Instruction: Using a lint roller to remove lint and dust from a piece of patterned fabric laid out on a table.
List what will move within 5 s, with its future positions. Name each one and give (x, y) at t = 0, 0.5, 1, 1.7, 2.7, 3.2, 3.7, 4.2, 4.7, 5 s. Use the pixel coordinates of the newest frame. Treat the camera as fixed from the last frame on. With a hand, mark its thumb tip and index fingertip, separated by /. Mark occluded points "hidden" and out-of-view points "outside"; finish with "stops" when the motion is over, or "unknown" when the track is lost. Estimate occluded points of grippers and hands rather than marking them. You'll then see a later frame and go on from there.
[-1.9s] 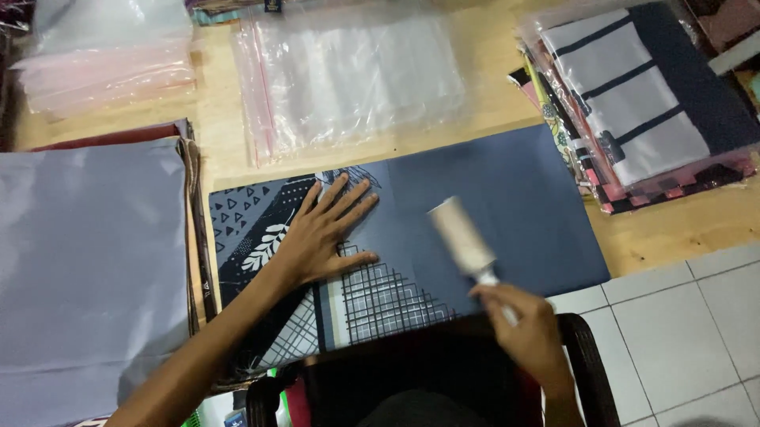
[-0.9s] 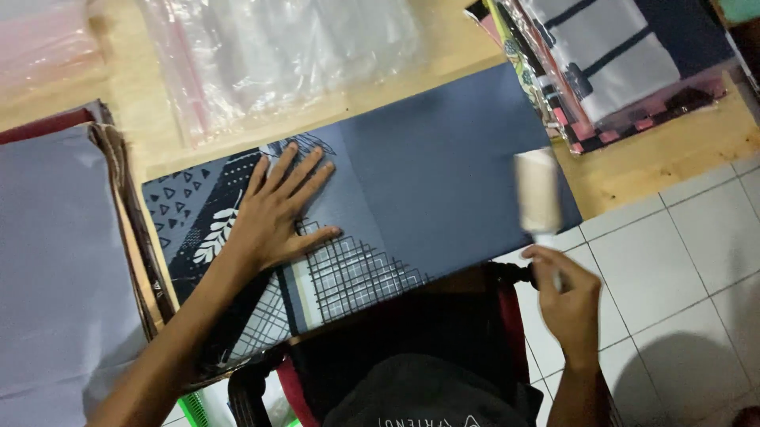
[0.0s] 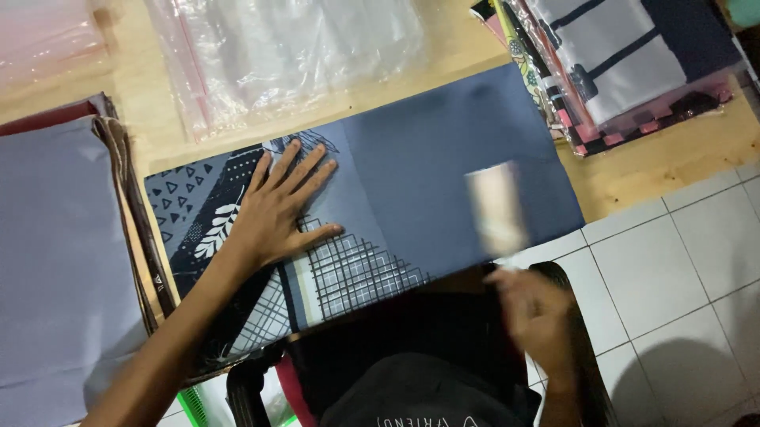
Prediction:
lint roller with white handle: (500, 228) (577, 206) (324, 254) (290, 312) (312, 286) (304, 275) (253, 292) (274, 289) (322, 284) (254, 294)
left hand: (341, 232)/(336, 160) (341, 232)/(335, 161) (359, 331)/(368, 334) (311, 385)/(321, 363) (332, 325)/(333, 348) (321, 324)/(315, 328) (282, 327)/(283, 333) (290, 331)/(291, 343) (332, 330)/(330, 328) (272, 340)/(270, 334)
right hand: (518, 290)/(490, 282) (574, 256)/(555, 253) (347, 323)/(333, 309) (350, 178)/(325, 175) (341, 150)/(325, 138) (343, 149)/(328, 135) (344, 146)/(328, 134) (347, 146)/(332, 137) (352, 148)/(334, 137) (365, 129)/(351, 137)

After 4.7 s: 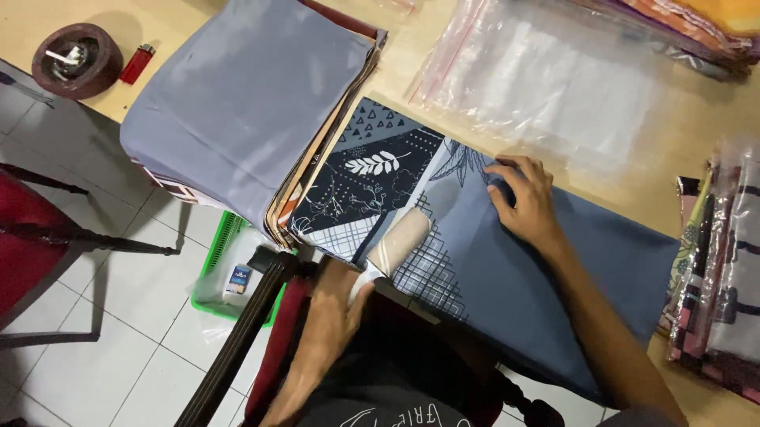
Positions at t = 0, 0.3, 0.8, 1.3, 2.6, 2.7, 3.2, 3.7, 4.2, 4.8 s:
lint roller with white handle: (391, 250) (345, 216) (377, 239) (334, 211) (344, 219) (327, 212) (451, 279) (331, 207) (385, 236) (358, 221)
left hand: (370, 283)/(366, 281) (329, 252)/(327, 248) (358, 276)/(358, 268) (329, 249)/(324, 254) (337, 257)/(325, 268) (323, 247)/(313, 260) (424, 316)/(414, 314) (330, 247)/(317, 255) (382, 281)/(364, 298) (350, 261)/(339, 272)
right hand: (491, 188)/(487, 171) (517, 184)/(499, 181) (467, 208)/(475, 217) (450, 216)/(455, 217) (472, 194)/(475, 201) (471, 194)/(475, 200) (475, 193)/(481, 198) (476, 188)/(480, 196) stops

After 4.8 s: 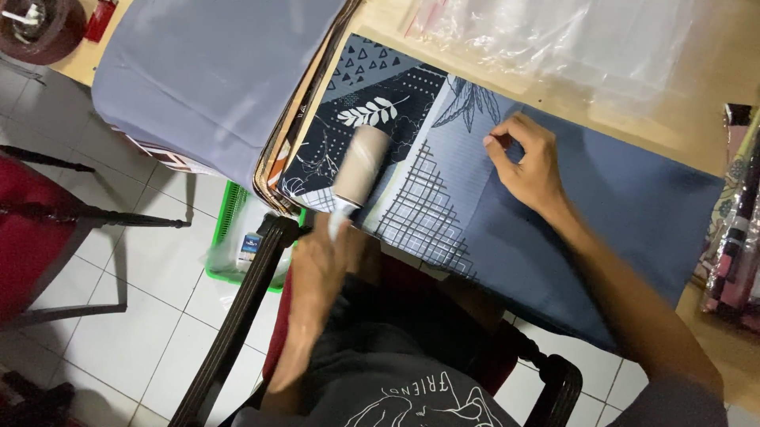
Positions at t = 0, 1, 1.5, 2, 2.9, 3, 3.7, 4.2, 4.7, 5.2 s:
lint roller with white handle: (355, 179) (326, 176) (394, 203) (375, 204) (373, 202) (413, 222) (291, 164) (569, 124) (627, 134) (630, 142)
left hand: (349, 222)/(339, 235) (332, 224)/(325, 226) (379, 249)/(379, 244) (364, 257)/(345, 229) (355, 256)/(358, 245) (395, 270)/(388, 271) (289, 210)/(285, 216) (498, 209)/(502, 181) (404, 45)/(392, 40) (400, 32)/(375, 55)
right hand: (489, 132)/(490, 141) (488, 134)/(489, 142) (488, 138)/(493, 145) (489, 138)/(494, 146) (494, 133)/(494, 143) (495, 134)/(495, 142) (493, 134)/(494, 141) (499, 161)/(490, 162) (655, 174)/(658, 151) (649, 133)/(664, 161)

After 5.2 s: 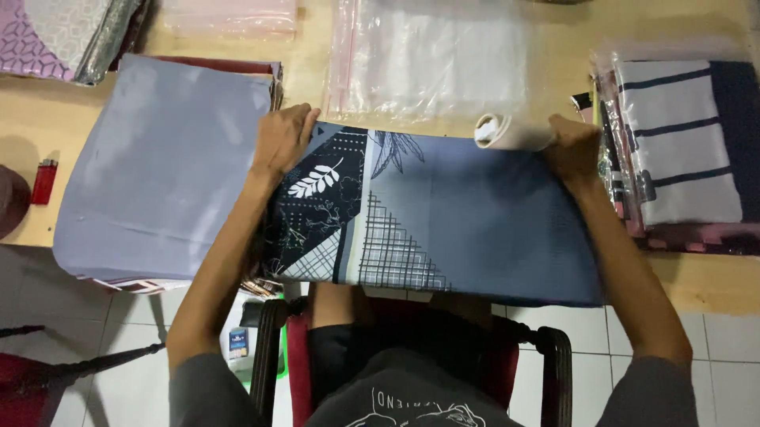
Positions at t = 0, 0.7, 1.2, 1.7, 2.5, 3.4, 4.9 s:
lint roller with white handle: (522, 133) (515, 127) (512, 136) (521, 204) (536, 314) (637, 405) (682, 411)
blue patterned fabric: (430, 211) (428, 284) (427, 294) (422, 311) (448, 335) (424, 313) (426, 335)

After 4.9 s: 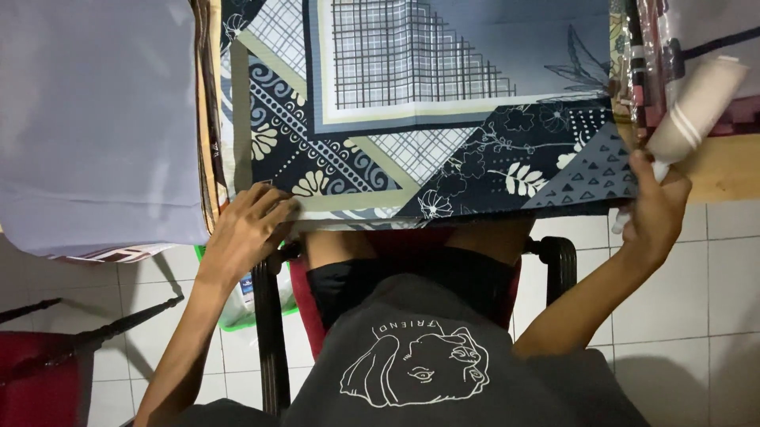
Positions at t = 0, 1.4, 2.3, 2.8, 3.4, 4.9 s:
lint roller with white handle: (686, 125) (664, 151) (542, 189) (607, 184) (531, 78) (602, 95)
blue patterned fabric: (418, 65) (424, 35) stops
left hand: (286, 223)/(295, 206) (334, 230)/(310, 177) (415, 156)/(413, 93) (409, 158)/(405, 91) (429, 55)/(425, 2) (430, 56)/(422, 0)
right hand: (635, 151)/(637, 161) (627, 189)/(625, 199) (538, 236)/(532, 240) (593, 222)/(579, 236) (524, 124)/(540, 120) (576, 143)/(594, 139)

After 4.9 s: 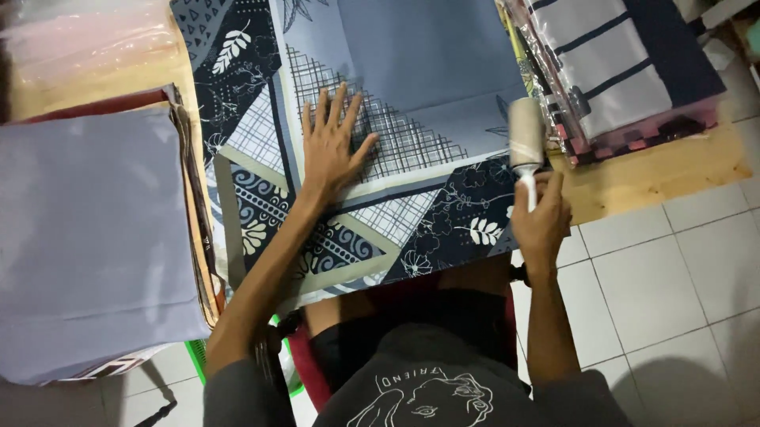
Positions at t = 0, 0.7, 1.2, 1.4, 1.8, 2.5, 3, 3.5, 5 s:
lint roller with white handle: (526, 147) (520, 167) (502, 192) (514, 193) (503, 201) (528, 222) (466, 252) (491, 243) (514, 127)
left hand: (381, 140)/(364, 100) (380, 176)/(359, 132) (381, 176)/(358, 132) (383, 184)/(361, 140) (398, 223)/(383, 180) (401, 223)/(387, 178) (403, 223)/(388, 178) (400, 223)/(386, 178) (363, 142)/(348, 103)
right hand: (518, 187)/(531, 182) (510, 211)/(521, 200) (504, 231)/(512, 221) (510, 235)/(522, 225) (503, 244)/(512, 230) (527, 264)/(536, 254) (477, 292)/(484, 278) (494, 286)/(506, 274) (502, 168)/(510, 158)

